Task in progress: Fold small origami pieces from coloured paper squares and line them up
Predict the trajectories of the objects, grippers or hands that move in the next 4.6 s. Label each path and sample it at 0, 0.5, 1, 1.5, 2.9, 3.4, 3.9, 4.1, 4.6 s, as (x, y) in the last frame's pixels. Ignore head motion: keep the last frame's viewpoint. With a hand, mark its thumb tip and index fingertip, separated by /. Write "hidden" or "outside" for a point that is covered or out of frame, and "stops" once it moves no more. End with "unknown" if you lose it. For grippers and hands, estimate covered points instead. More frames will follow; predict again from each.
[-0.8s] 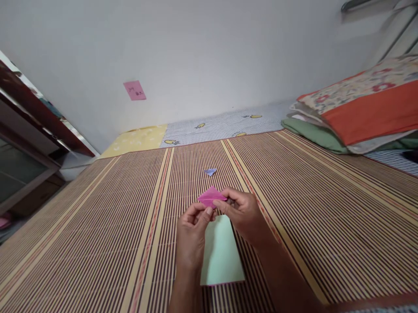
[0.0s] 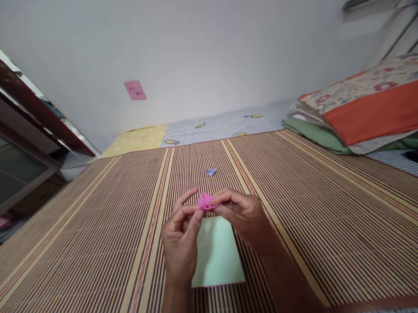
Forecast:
left hand: (202, 209)/(205, 210) (203, 209)/(204, 197) (196, 208)/(198, 196) (202, 208)/(202, 200) (207, 207)/(210, 211) (199, 205)/(203, 213) (195, 202)/(198, 202) (192, 203)/(190, 195) (198, 205)/(194, 197)
right hand: (213, 207)/(209, 206) (213, 204)/(210, 206) (210, 204)/(208, 209) (209, 204)/(207, 197) (212, 201)/(213, 207) (211, 208)/(215, 219) (209, 206)/(210, 208) (210, 205)/(212, 210) (213, 208)/(217, 211)

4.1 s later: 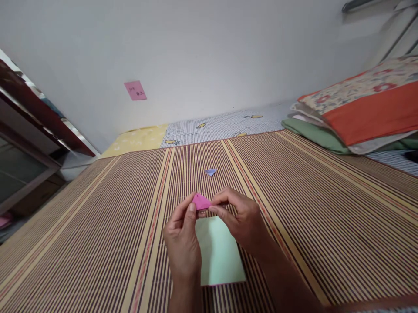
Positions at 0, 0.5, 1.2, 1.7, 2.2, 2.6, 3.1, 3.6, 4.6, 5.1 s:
pink origami paper: (201, 203) (202, 205) (202, 208) (201, 207) (214, 207) (221, 217) (207, 206) (208, 204) (205, 208) (206, 207)
left hand: (194, 202)/(192, 194) (200, 204)/(195, 197) (201, 205)/(194, 198) (197, 205)/(193, 201) (208, 205)/(210, 208) (219, 213)/(216, 219) (205, 205)/(203, 205) (205, 205)/(198, 207) (202, 208)/(202, 200) (201, 205)/(198, 200)
right hand: (211, 204)/(214, 210) (214, 207)/(218, 210) (208, 205)/(211, 216) (210, 208)/(210, 218) (216, 197)/(217, 206) (213, 205)/(218, 215) (209, 209)/(206, 202) (211, 205)/(208, 209) (212, 207)/(206, 205) (209, 202)/(207, 204)

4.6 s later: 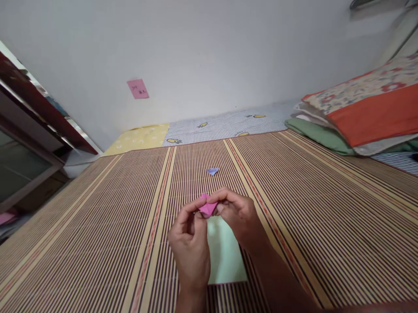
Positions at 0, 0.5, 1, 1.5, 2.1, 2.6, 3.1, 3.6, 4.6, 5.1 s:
pink origami paper: (208, 207) (208, 206) (214, 213) (218, 213) (210, 208) (206, 208) (206, 207) (206, 211) (208, 205) (209, 205)
left hand: (205, 207)/(204, 200) (204, 204)/(201, 199) (211, 208)/(211, 207) (216, 215)/(216, 206) (205, 213)/(208, 205) (204, 210)/(206, 209) (204, 206)/(196, 204) (205, 209)/(204, 214) (210, 207)/(206, 204) (209, 206)/(208, 204)
right hand: (215, 206)/(209, 204) (212, 201)/(209, 203) (212, 203)/(210, 206) (216, 199)/(217, 203) (213, 214)/(213, 209) (210, 205)/(211, 207) (209, 205)/(212, 206) (209, 207)/(211, 217) (215, 207)/(220, 214) (214, 204)/(212, 207)

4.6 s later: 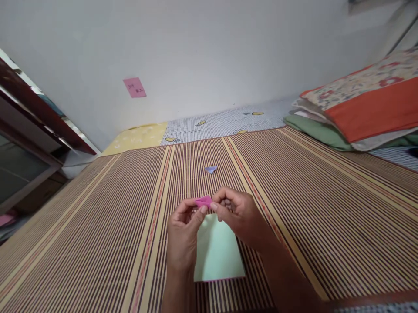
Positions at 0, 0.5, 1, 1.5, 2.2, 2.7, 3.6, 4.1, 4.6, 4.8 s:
right hand: (211, 205)/(216, 211) (210, 202)/(208, 205) (207, 204)/(207, 204) (209, 202)/(210, 208) (209, 200)/(210, 204) (208, 202)/(208, 209) (208, 201)/(210, 203) (204, 204)/(208, 215) (206, 203)/(203, 205) (206, 202)/(205, 206)

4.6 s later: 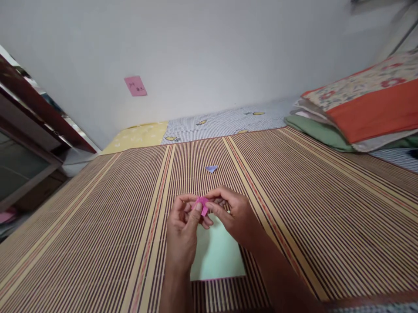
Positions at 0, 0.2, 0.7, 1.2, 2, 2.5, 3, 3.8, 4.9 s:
pink origami paper: (202, 205) (204, 209) (207, 205) (216, 202) (212, 204) (211, 205) (212, 206) (210, 203) (209, 208)
left hand: (201, 202)/(200, 201) (207, 204)/(206, 205) (204, 202)/(205, 203) (210, 205)/(213, 202) (202, 204)/(208, 201) (201, 206)/(204, 207) (210, 210)/(218, 205) (205, 205)/(212, 204) (205, 207)/(214, 205)
right hand: (208, 202)/(205, 203) (208, 201)/(207, 205) (216, 200)/(214, 202) (218, 202)/(215, 200) (217, 201)/(216, 206) (218, 205)/(216, 210) (219, 207)/(216, 211) (219, 201)/(218, 206) (215, 207)/(213, 213)

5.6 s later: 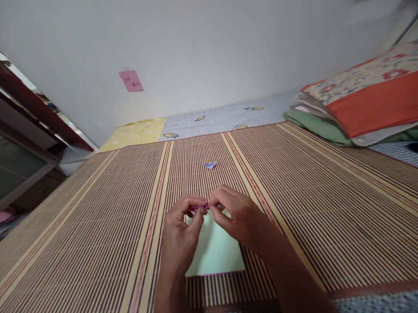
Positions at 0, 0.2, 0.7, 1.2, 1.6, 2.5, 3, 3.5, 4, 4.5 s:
pink origami paper: (201, 208) (201, 206) (201, 203) (201, 202) (202, 203) (205, 209) (206, 211) (209, 209) (223, 174) (221, 162)
left hand: (204, 206)/(209, 205) (203, 206)/(205, 201) (195, 198)/(197, 202) (190, 195)/(192, 196) (196, 201)/(196, 196) (202, 200)/(201, 198) (205, 201)/(205, 200) (207, 200)/(208, 203) (198, 195)/(198, 195) (197, 193)/(198, 194)
right hand: (215, 205)/(214, 215) (217, 204)/(216, 214) (216, 204)/(215, 215) (216, 202)/(214, 212) (215, 202)/(215, 212) (214, 204)/(205, 210) (212, 206)/(212, 218) (212, 204)/(213, 213) (224, 171)/(226, 175) (219, 161)/(220, 156)

